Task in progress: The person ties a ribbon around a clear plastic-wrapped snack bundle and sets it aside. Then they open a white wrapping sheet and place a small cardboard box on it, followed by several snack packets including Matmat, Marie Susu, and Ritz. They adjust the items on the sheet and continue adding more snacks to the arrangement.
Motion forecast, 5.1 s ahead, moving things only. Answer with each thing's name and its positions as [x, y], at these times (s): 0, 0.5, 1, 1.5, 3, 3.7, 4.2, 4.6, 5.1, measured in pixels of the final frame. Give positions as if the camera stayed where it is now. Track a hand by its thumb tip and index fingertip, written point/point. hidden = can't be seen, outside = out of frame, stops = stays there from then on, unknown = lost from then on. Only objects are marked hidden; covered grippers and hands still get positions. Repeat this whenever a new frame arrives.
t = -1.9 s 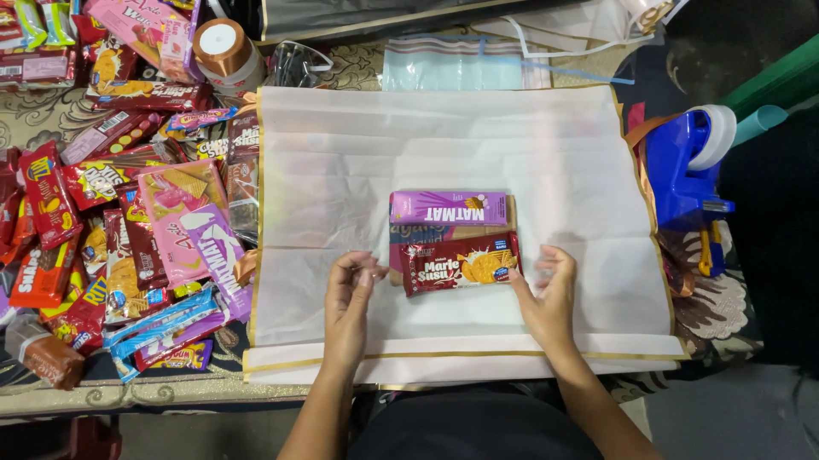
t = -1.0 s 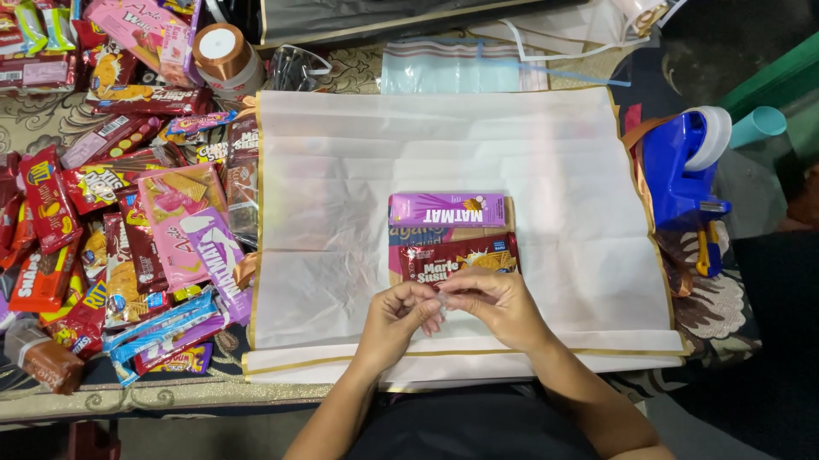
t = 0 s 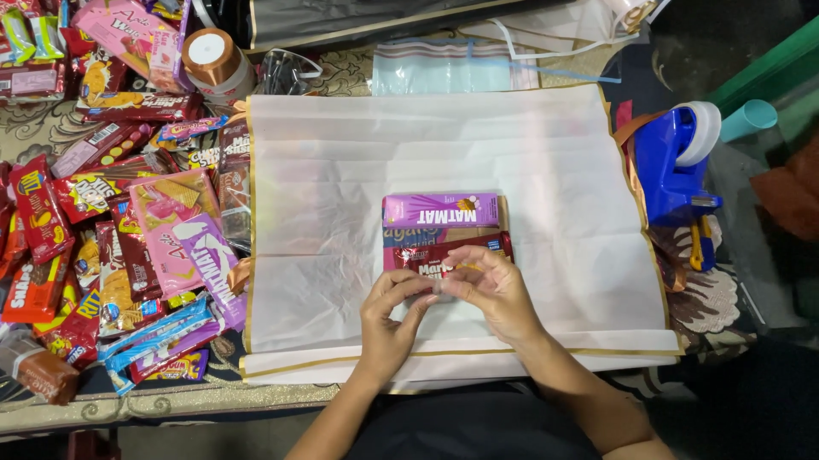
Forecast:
maroon Marie Susu biscuit packet: [454, 259] [454, 259] [454, 259] [454, 259] [447, 271] [440, 206] stops
small scrap of clear tape: [438, 286] [429, 288] [516, 254] [778, 252] hidden hidden hidden hidden hidden
left hand: [434, 294]/[433, 284] [408, 286]/[409, 289] [416, 297]/[408, 262] [378, 288]/[380, 277] [391, 291]/[379, 246] [386, 290]/[380, 247] [383, 296]/[381, 248] stops
right hand: [446, 286]/[452, 261] [441, 294]/[440, 272] [522, 258]/[522, 252] [778, 259]/[787, 250] [463, 297]/[446, 247] [447, 231]/[442, 175] [442, 242]/[434, 177] [441, 237]/[428, 179] [447, 244]/[443, 179]

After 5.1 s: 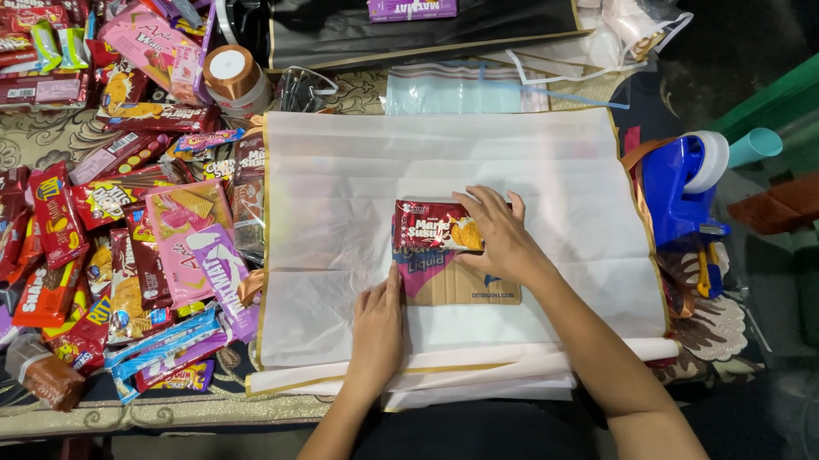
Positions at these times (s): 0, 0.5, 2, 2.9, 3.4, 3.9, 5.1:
maroon Marie Susu biscuit packet: [450, 226] [441, 227] [416, 300] [418, 297] [424, 302] stops
red Ritz cracker packet: [59, 215] [59, 215] [59, 215] [12, 215] [374, 203] [462, 221] [453, 224]
left hand: [387, 313]/[392, 264] [403, 305]/[390, 264] [73, 258]/[89, 261] [11, 234]/[21, 248] [305, 206]/[303, 217] [401, 219]/[399, 230] [397, 228]/[394, 231]
right hand: [457, 260]/[455, 196] [451, 255]/[452, 201] [443, 325]/[436, 282] [444, 325]/[435, 288] [505, 240]/[493, 210] [519, 224]/[524, 208] [501, 227]/[516, 212]

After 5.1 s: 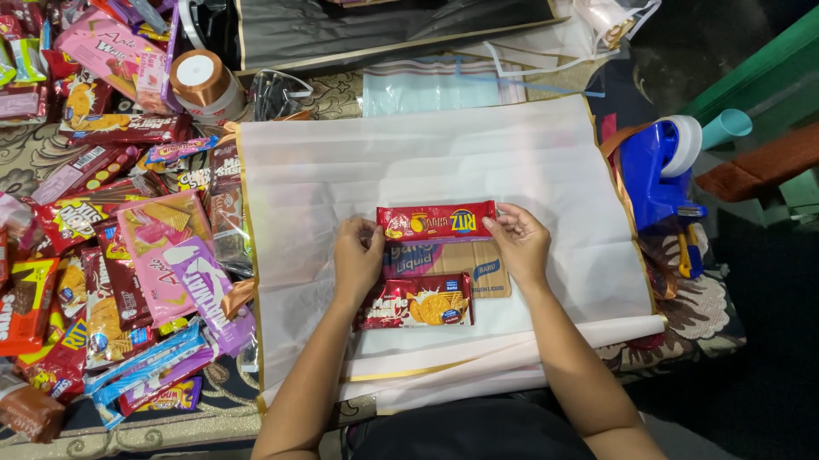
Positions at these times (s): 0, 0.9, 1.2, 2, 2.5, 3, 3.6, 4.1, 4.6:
maroon Marie Susu biscuit packet: [413, 302] [413, 302] [413, 302] [412, 299] [430, 285] [441, 272] stops
left hand: [380, 229]/[378, 232] [407, 250]/[354, 193] [406, 251]/[360, 196] [368, 291]/[343, 268] [393, 305]/[376, 275] [407, 299]/[392, 269] [406, 305]/[391, 270] [408, 308]/[393, 271] [417, 316]/[385, 271]
right hand: [484, 221]/[498, 205] [472, 249]/[499, 191] [472, 248]/[497, 193] [479, 287]/[484, 280] [467, 302]/[475, 282] [471, 292]/[481, 265] [471, 292]/[486, 261] [471, 291]/[486, 261] [480, 275]/[501, 249]

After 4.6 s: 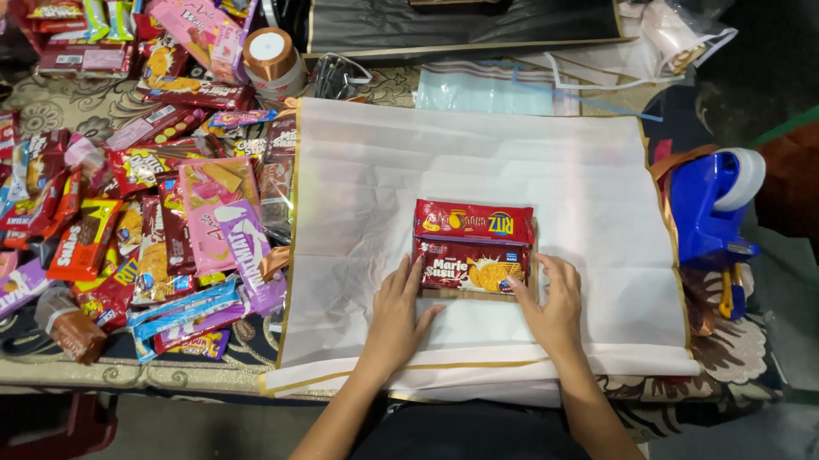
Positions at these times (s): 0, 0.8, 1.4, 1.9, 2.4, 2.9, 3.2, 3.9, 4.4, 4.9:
maroon Marie Susu biscuit packet: [471, 268] [445, 272] [445, 272] [445, 272] [445, 272] [445, 272] [445, 272] [445, 272] [445, 272] hidden
maroon Marie Susu biscuit packet: [152, 252] [152, 252] [152, 252] [152, 252] [170, 225] [35, 277] [132, 259] [438, 309] [490, 252] [468, 261]
left hand: [443, 306]/[419, 258] [441, 314]/[415, 260] [225, 270]/[214, 256] [139, 277]/[120, 271] [185, 266]/[167, 250] [58, 304]/[25, 321] [113, 293]/[84, 296] [422, 296]/[394, 250] [405, 277]/[398, 254] [403, 277]/[401, 254]
right hand: [511, 278]/[536, 256] [519, 270]/[539, 253] [522, 272]/[539, 253] [521, 270]/[539, 252] [519, 268]/[539, 252] [518, 268]/[539, 251] [519, 268]/[541, 252] [448, 353]/[476, 283] [507, 285]/[507, 231] [481, 286]/[474, 237]

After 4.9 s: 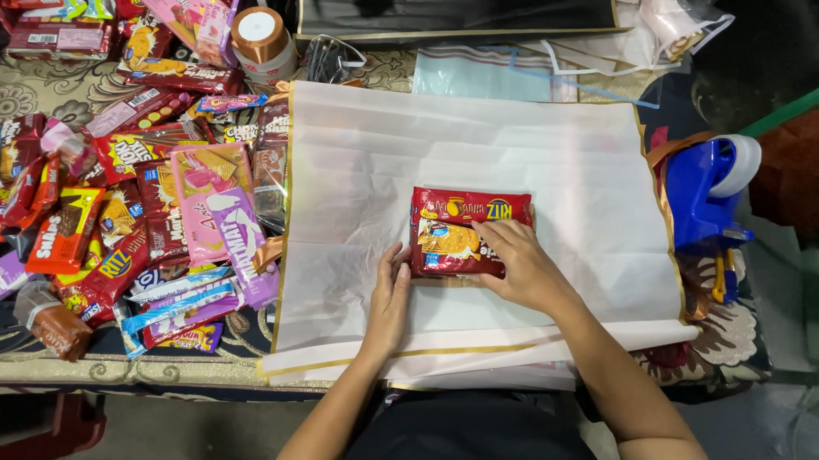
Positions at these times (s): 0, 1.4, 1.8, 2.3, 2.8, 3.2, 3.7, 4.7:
left hand: [402, 267]/[399, 244] [422, 275]/[421, 248] [437, 278]/[419, 243] [456, 291]/[428, 248] [445, 288]/[421, 246] stops
right hand: [480, 276]/[474, 226] [519, 261]/[535, 238] [517, 260]/[532, 237] [515, 260]/[530, 239] [521, 259]/[534, 244] [514, 228]/[528, 194] [464, 211]/[460, 187] [463, 215]/[459, 193]

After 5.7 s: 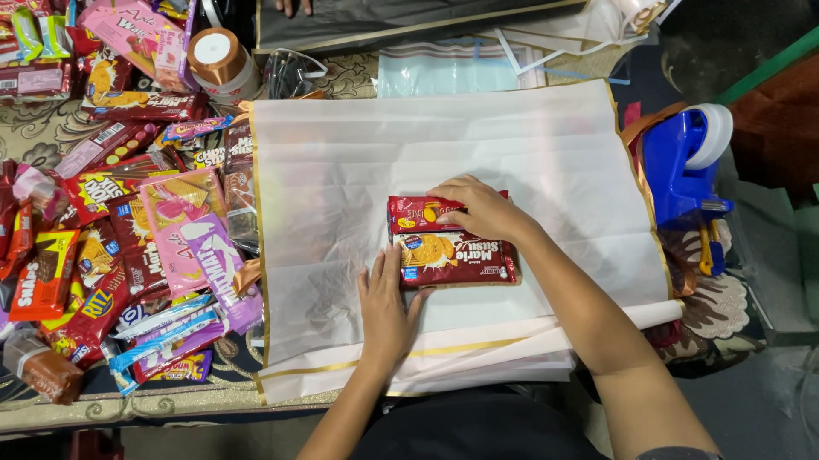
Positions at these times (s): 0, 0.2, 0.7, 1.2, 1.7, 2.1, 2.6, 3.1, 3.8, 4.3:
left hand: [433, 290]/[395, 247] [433, 291]/[395, 247] [432, 291]/[396, 246] [433, 293]/[380, 245] [431, 290]/[381, 244] [432, 289]/[382, 244] [402, 261]/[372, 228] [369, 232]/[373, 211] [369, 231]/[368, 209] [377, 266]/[369, 239]
right hand: [438, 217]/[431, 192] [439, 217]/[432, 192] [440, 219]/[434, 193] [478, 205]/[487, 159] [487, 230]/[508, 178] [490, 233]/[511, 178] [506, 220]/[523, 182] [500, 220]/[516, 191] [501, 216]/[517, 187] [505, 268]/[517, 236]

